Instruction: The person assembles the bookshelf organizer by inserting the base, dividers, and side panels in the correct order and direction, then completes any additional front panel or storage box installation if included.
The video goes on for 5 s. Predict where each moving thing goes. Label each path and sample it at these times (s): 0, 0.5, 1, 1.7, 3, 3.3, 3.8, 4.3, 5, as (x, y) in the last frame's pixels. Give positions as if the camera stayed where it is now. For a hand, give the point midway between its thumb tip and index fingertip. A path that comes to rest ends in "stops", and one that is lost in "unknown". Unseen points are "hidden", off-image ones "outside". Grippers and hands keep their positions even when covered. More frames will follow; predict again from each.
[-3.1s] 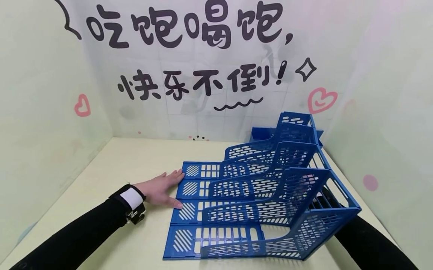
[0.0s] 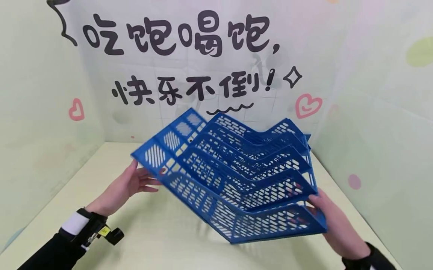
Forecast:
blue slotted file organizer: (237, 180) (231, 171) (226, 170) stops
left hand: (146, 164) (171, 151) (169, 139) (170, 125) (179, 87) (179, 89) (179, 91) (181, 92) (182, 97)
right hand: (296, 189) (238, 242) (209, 266) (305, 139) (267, 95) (264, 98) (264, 99) (266, 100) (264, 104)

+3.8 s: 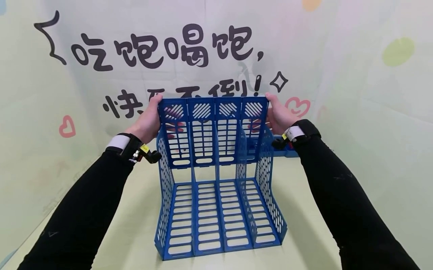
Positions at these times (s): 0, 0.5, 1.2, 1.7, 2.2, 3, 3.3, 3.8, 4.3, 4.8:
blue slotted file organizer: (217, 177) (218, 177) (218, 178) (218, 180) (218, 181) (219, 181) (219, 182) (218, 184) stops
left hand: (167, 101) (168, 102) (169, 107) (170, 115) (169, 112) (191, 110) (191, 109) (191, 116) (189, 120) (190, 126)
right hand: (251, 104) (253, 105) (251, 109) (252, 115) unknown

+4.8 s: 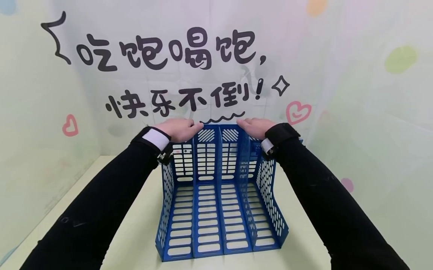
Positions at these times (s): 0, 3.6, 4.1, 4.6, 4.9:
blue slotted file organizer: (219, 189) hidden hidden (180, 189) (180, 188)
blue compartment tray: hidden (271, 151) (270, 172) (262, 192) (262, 192)
right hand: (235, 121) (244, 157) (261, 184) (260, 196) (255, 194)

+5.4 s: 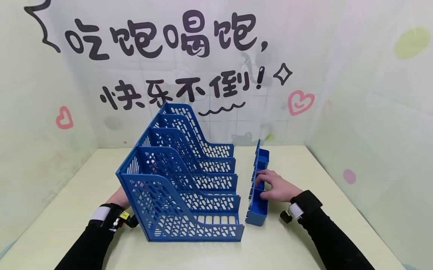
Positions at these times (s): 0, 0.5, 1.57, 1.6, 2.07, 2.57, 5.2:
blue compartment tray: (258, 185) (258, 191) (253, 180) (253, 180) (252, 182) (251, 184) (244, 194)
left hand: (148, 177) (147, 178) (163, 167) (163, 167) (148, 175) (148, 174) (144, 165)
right hand: (252, 192) (250, 197) (240, 179) (240, 180) (240, 182) (241, 185) (231, 182)

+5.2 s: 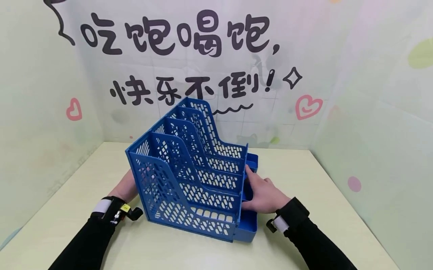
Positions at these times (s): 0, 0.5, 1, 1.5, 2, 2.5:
blue slotted file organizer: (188, 174) (207, 159) (217, 152) (221, 151) stops
blue compartment tray: (248, 195) (244, 203) (225, 205) stops
left hand: (150, 161) (158, 164) (168, 163) (174, 165) (176, 166) (176, 169)
right hand: (236, 182) (236, 193) (266, 165) (261, 176) (259, 178) (260, 180)

